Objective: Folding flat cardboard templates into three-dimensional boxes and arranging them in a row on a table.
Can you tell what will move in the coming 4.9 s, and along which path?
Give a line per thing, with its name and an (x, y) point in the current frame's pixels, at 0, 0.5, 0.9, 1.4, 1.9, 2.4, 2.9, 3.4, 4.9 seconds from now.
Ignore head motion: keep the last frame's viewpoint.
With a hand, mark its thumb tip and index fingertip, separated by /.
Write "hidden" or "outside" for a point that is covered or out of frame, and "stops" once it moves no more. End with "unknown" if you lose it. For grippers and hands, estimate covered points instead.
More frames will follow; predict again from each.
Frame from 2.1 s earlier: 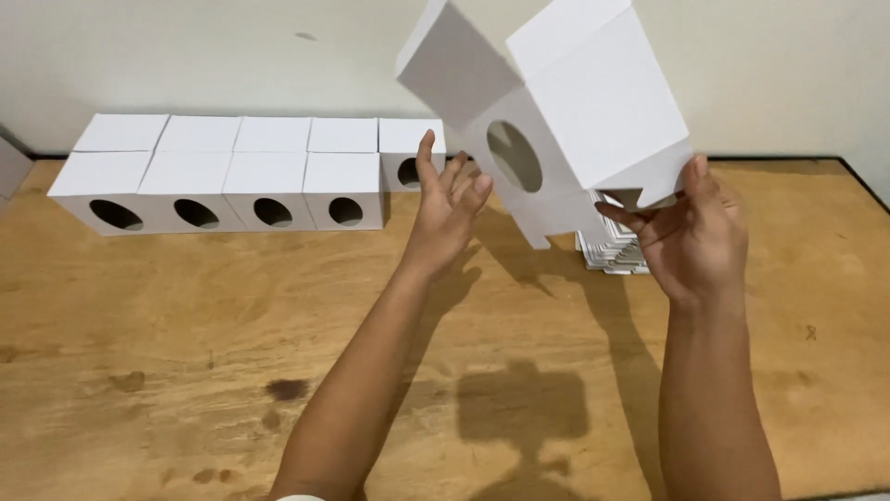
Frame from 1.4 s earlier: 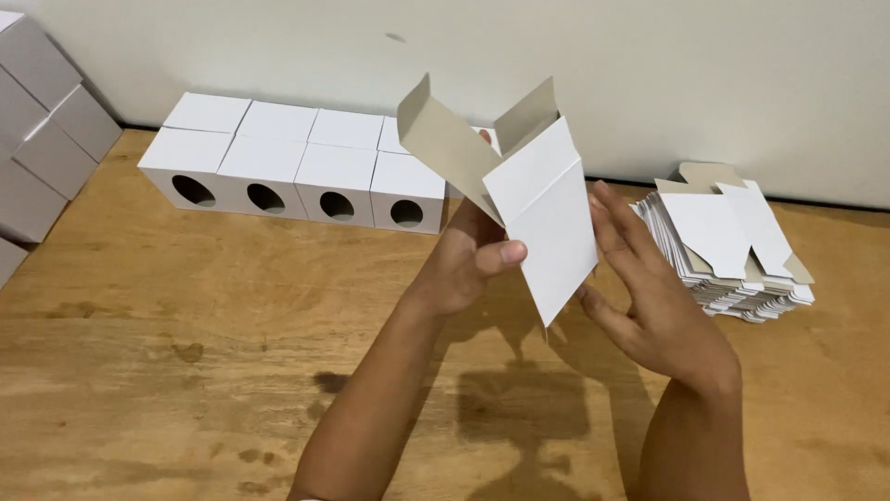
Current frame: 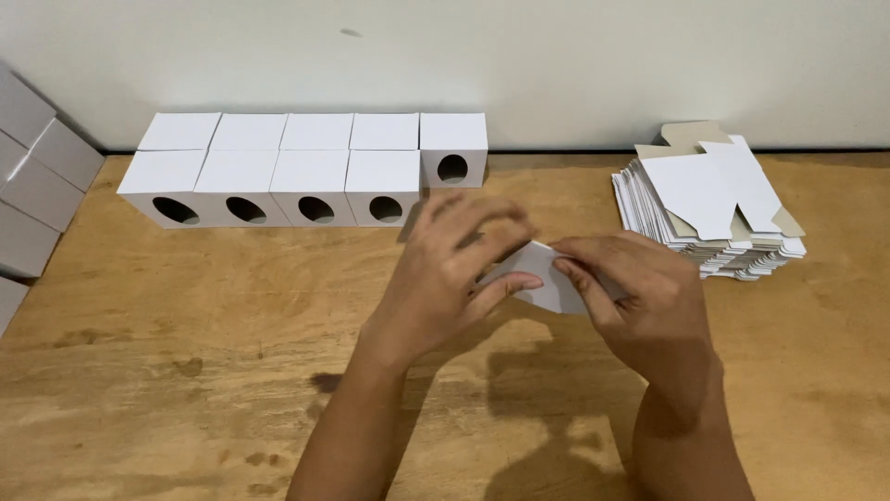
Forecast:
white cardboard box template with oval window: (545, 276) (520, 237) (520, 237) (521, 261) (521, 228) (563, 278) (583, 220) (527, 265) (532, 279)
left hand: (541, 283)/(531, 232) (487, 232)/(493, 250) (497, 240)/(500, 250) (499, 255)/(507, 272) (494, 231)/(514, 245) (516, 308)/(516, 319) (514, 341)/(530, 298) (510, 265)/(505, 255) (488, 264)/(488, 266)
right hand: (563, 262)/(558, 248) (605, 241)/(569, 246) (554, 250)/(559, 249) (545, 253)/(553, 257) (562, 302)/(569, 278) (641, 234)/(641, 194) (676, 220)/(678, 215) (598, 253)/(597, 255) (620, 268)/(616, 255)

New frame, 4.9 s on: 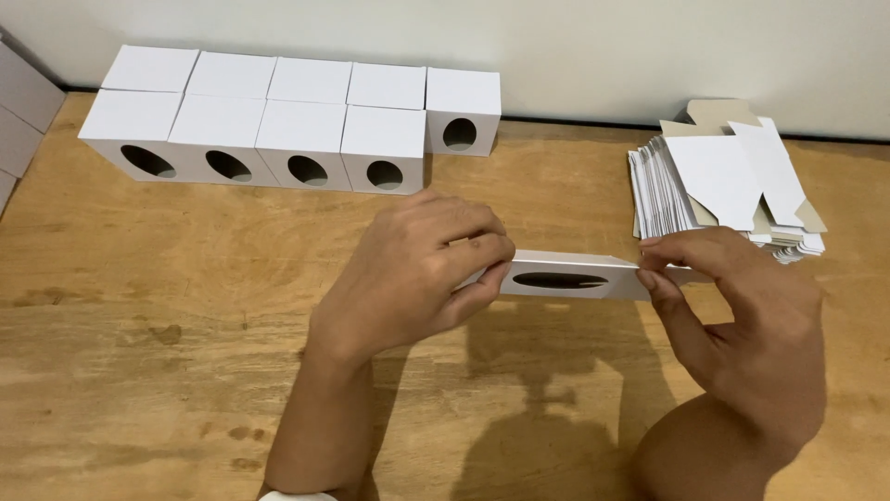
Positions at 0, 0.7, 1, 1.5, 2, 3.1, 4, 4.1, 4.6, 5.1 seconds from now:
white cardboard box template with oval window: (556, 274) (554, 281) (552, 300) (548, 316) (547, 313) (523, 286) (616, 131) (600, 144) (563, 272) (569, 276)
left hand: (509, 255)/(508, 257) (510, 272)/(514, 275) (511, 269)/(505, 278) (516, 283)/(507, 296) (520, 279)/(520, 289) (514, 275)/(476, 272) (434, 149)/(429, 135) (432, 151)/(431, 137) (532, 230)/(533, 234) (544, 269)/(534, 259)
right hand: (656, 267)/(654, 252) (622, 280)/(621, 276) (616, 300)/(636, 300) (603, 306)/(614, 302) (573, 293)/(562, 287) (548, 262)/(552, 267) (735, 188)/(773, 175) (741, 174)/outside (618, 262)/(621, 244) (623, 251)/(623, 248)

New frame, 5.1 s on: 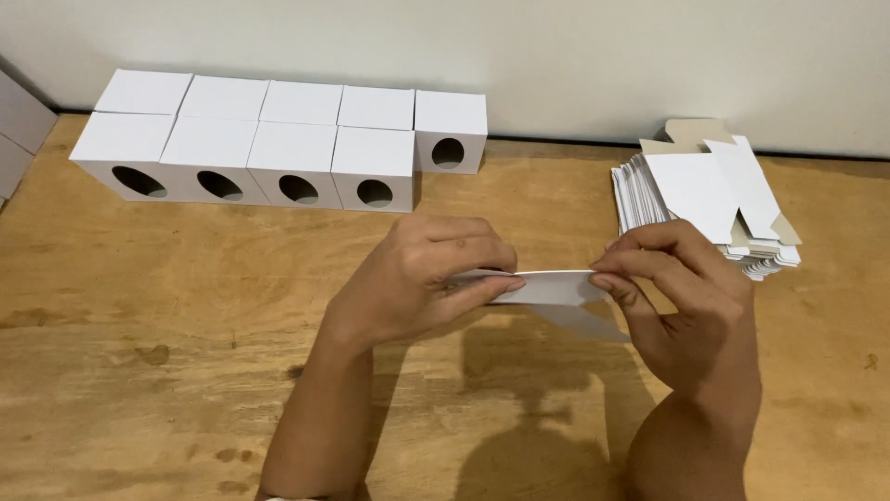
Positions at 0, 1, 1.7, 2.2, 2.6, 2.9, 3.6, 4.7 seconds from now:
white cardboard box template with oval window: (549, 289) (528, 282) (529, 290) (544, 266) (543, 258) (558, 259) (561, 258) (547, 259)
left hand: (524, 284)/(514, 274) (508, 269)/(511, 267) (534, 289)/(542, 282) (531, 264)/(538, 254) (511, 260)/(524, 250) (543, 271)/(555, 263) (541, 265)/(545, 254) (517, 254)/(515, 244)
right hand: (601, 265)/(600, 262) (579, 256)/(575, 265) (545, 266)/(543, 272) (595, 249)/(595, 249) (595, 255)/(595, 261) (581, 258)/(570, 265) (595, 250)/(597, 258) (632, 244)/(631, 258)

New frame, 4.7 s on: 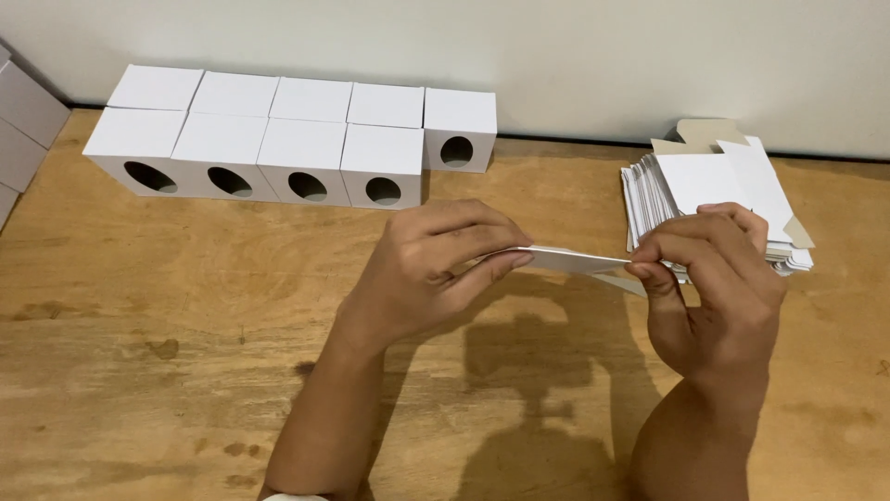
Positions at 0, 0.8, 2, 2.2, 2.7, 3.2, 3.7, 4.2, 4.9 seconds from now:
white cardboard box template with oval window: (559, 262) (528, 268) (547, 297) (579, 291) (602, 273) (576, 276) (556, 290) (630, 200) (625, 213)
left hand: (529, 256)/(528, 247) (502, 224)/(490, 229) (474, 230)/(487, 186) (444, 279)/(486, 277) (537, 268)/(490, 233) (494, 248)/(510, 236) (507, 286)/(586, 229) (611, 304)/(548, 214) (620, 353)/(575, 245)
right hand: (645, 248)/(643, 262) (568, 291)/(614, 212) (571, 329)/(615, 279) (582, 335)/(680, 286) (573, 330)/(736, 304) (627, 321)/(625, 321) (555, 330)/(589, 234) (628, 330)/(830, 193) (652, 282)/(818, 217)

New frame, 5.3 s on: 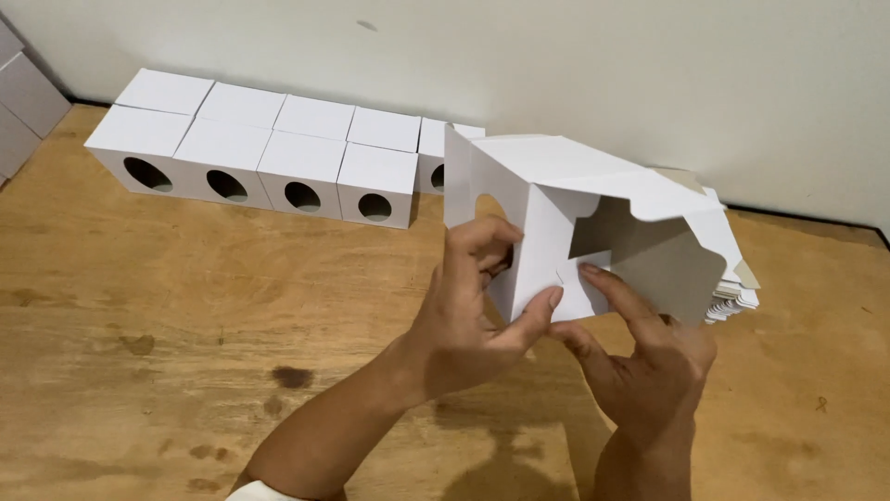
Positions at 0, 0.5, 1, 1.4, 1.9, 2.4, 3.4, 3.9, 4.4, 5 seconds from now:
white cardboard box template with oval window: (577, 230) (566, 229) (581, 234) (574, 228) (577, 233) (569, 256) (549, 276) (581, 243) (572, 243) (559, 274)
left hand: (556, 300)/(514, 237) (546, 284)/(524, 233) (543, 284)/(521, 231) (543, 280)/(524, 241) (545, 278)/(524, 248) (492, 212)/(493, 198) (538, 256)/(530, 212) (536, 256)/(509, 198) (534, 247)/(510, 213) (519, 250)/(483, 276)
right hand: (557, 327)/(592, 274) (574, 302)/(566, 268) (560, 311)/(635, 243) (553, 313)/(640, 239) (545, 310)/(629, 233) (566, 334)/(615, 245) (547, 346)/(585, 261) (566, 323)/(648, 241) (567, 310)/(625, 246) (626, 288)/(601, 256)

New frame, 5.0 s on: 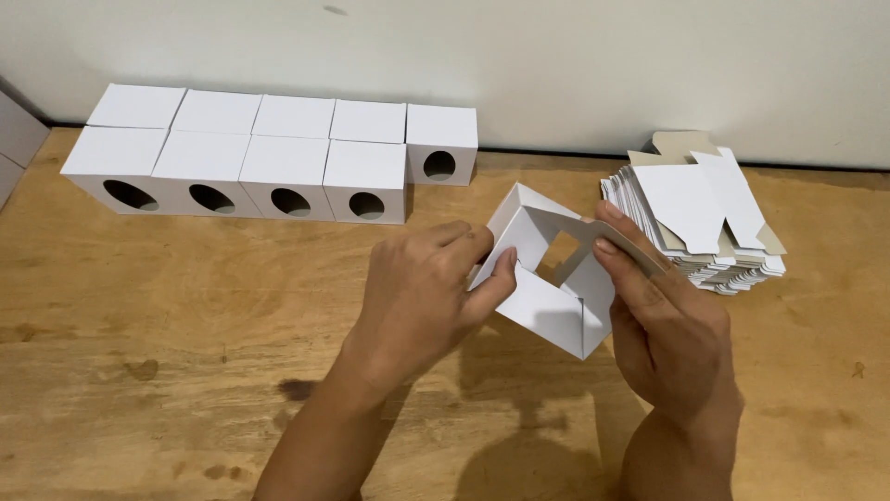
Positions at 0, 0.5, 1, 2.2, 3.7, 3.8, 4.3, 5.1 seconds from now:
white cardboard box template with oval window: (553, 271) (561, 282) (578, 233) (540, 195) (605, 261) (611, 273) (524, 302) (514, 317)
left hand: (507, 247)/(470, 280) (525, 266)/(469, 293) (528, 251)/(503, 178) (516, 240)/(508, 179) (630, 342)/(617, 302) (624, 340)/(609, 303) (524, 376)/(491, 348) (469, 382)/(461, 300)
right hand: (630, 279)/(598, 248) (639, 275)/(609, 243) (640, 282)/(679, 223) (610, 333)/(589, 261) (663, 356)/(710, 270) (680, 353)/(699, 261) (548, 357)/(568, 329) (556, 346)/(602, 312)

